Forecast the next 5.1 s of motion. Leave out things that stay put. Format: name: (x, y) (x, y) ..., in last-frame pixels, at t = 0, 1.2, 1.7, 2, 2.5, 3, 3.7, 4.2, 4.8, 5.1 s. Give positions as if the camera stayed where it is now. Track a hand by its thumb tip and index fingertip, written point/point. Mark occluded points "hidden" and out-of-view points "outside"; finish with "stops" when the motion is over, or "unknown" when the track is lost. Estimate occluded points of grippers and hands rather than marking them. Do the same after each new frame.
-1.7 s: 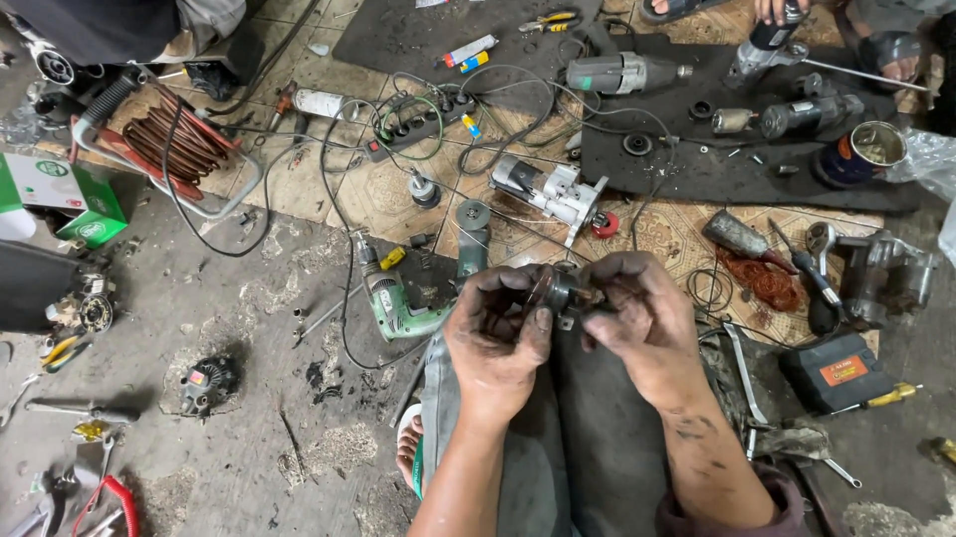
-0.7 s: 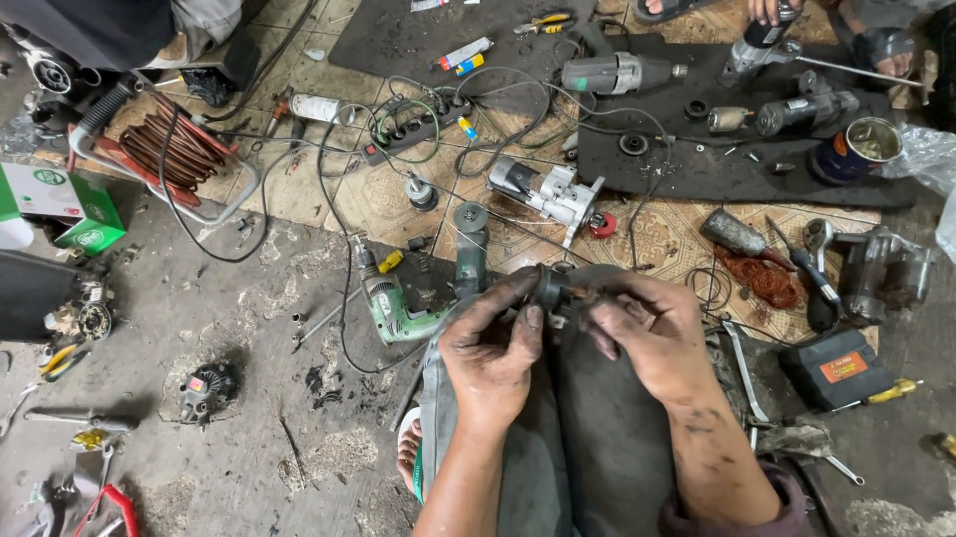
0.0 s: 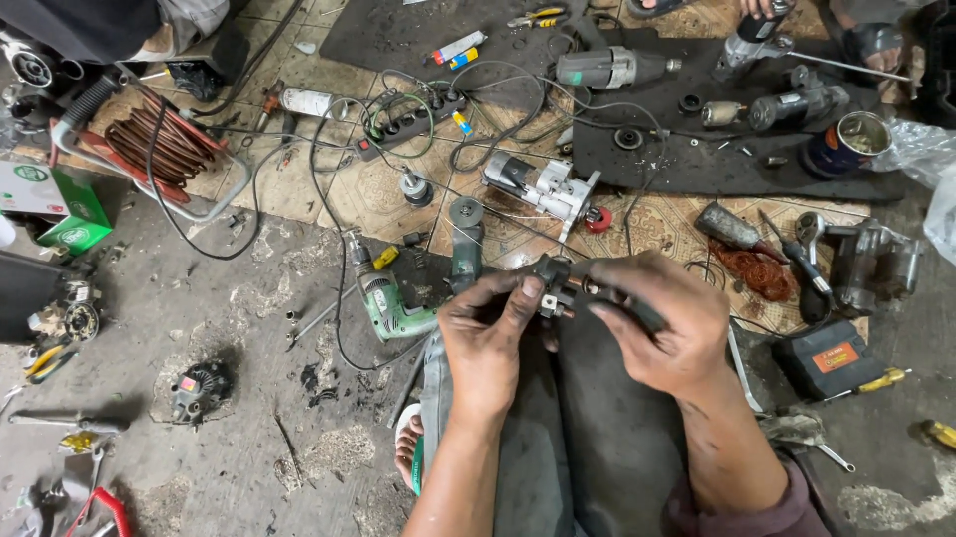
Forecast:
black round solenoid cap: (551, 279) (560, 279) (558, 277) (559, 275) (561, 275) (558, 274) (556, 273) (559, 273) (568, 281) (572, 282)
left hand: (536, 279)/(539, 287) (555, 299)/(545, 280) (547, 287)/(542, 282) (547, 289)/(541, 281) (549, 289)/(541, 281) (552, 291)/(545, 282) (555, 286)/(545, 279) (557, 289)/(547, 281) (558, 300)/(545, 287) (567, 304)/(553, 278)
right hand: (600, 298)/(588, 277) (605, 280)/(594, 301) (596, 297)/(592, 288) (591, 288)/(594, 271) (599, 286)/(603, 278) (596, 287)/(597, 281) (595, 291)/(598, 275) (603, 280)/(593, 278) (612, 297)/(593, 263) (603, 289)/(596, 269)

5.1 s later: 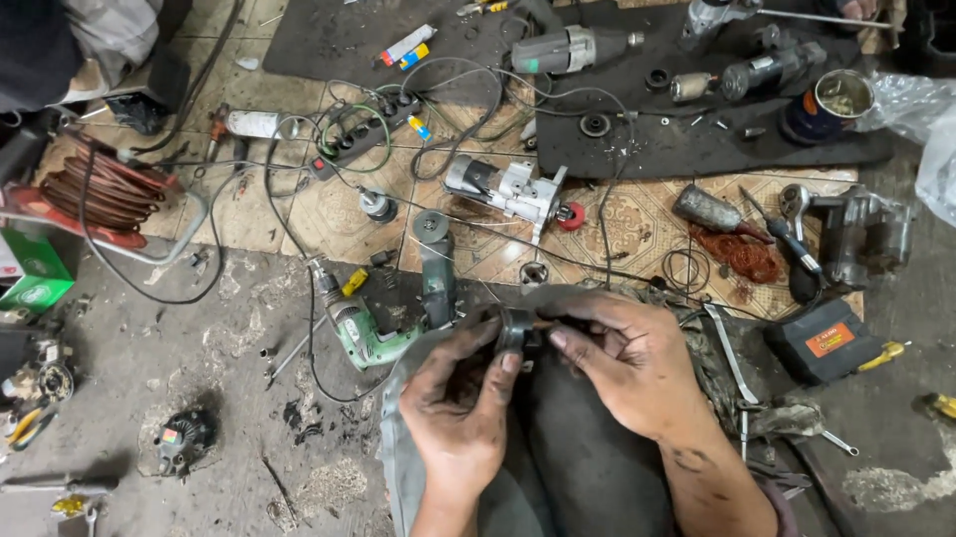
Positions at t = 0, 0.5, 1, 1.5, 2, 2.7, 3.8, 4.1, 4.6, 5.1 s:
black round solenoid cap: (518, 334) (510, 309) (516, 320) (527, 331) (538, 360) (527, 370) (529, 372) (538, 370) (537, 417) (586, 461)
copper terminal bolt: (545, 324) (539, 304) (546, 314) (560, 332) (574, 363) (534, 364) (546, 367) (552, 369) (557, 412) (605, 460)
steel hammer with dark handle: hidden hidden hidden hidden hidden hidden (905, 483) (831, 457) hidden hidden
left hand: (513, 360)/(497, 330) (501, 336)/(484, 308) (510, 345)/(487, 312) (510, 356)/(500, 324) (528, 384)/(519, 330) (502, 334)/(519, 335) (507, 367)/(487, 341) (515, 368)/(494, 339) (590, 433)/(532, 374) (644, 507)/(556, 446)
right hand: (552, 339)/(546, 313) (654, 247)/(649, 238) (663, 263)/(651, 251) (685, 250)/(691, 227) (596, 382)/(598, 358) (781, 407)/(783, 387) (853, 492)/(916, 433) (775, 441)/(773, 408) (662, 527)/(635, 510) (628, 454)/(614, 422)

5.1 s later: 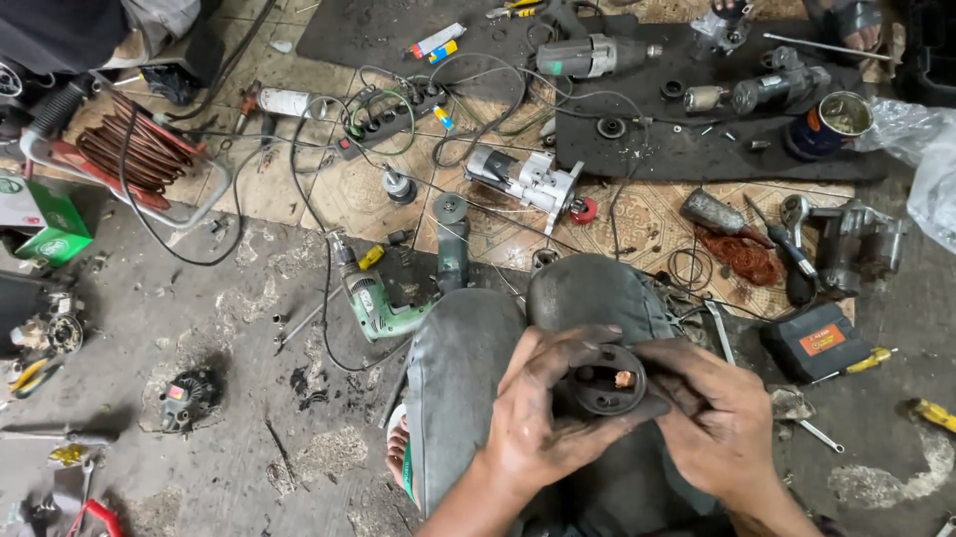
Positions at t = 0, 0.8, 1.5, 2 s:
black round solenoid cap: (606, 380) (617, 362) (624, 356) (597, 310)
copper terminal bolt: (624, 379) (648, 364) (772, 402) hidden
left hand: (660, 410)/(590, 344) (631, 370)/(604, 333) (661, 374)/(616, 318) (637, 335)/(597, 270)
right hand: (642, 384)/(629, 360) (640, 383)/(651, 346) (766, 406)/(756, 379) (698, 526)/(689, 524)

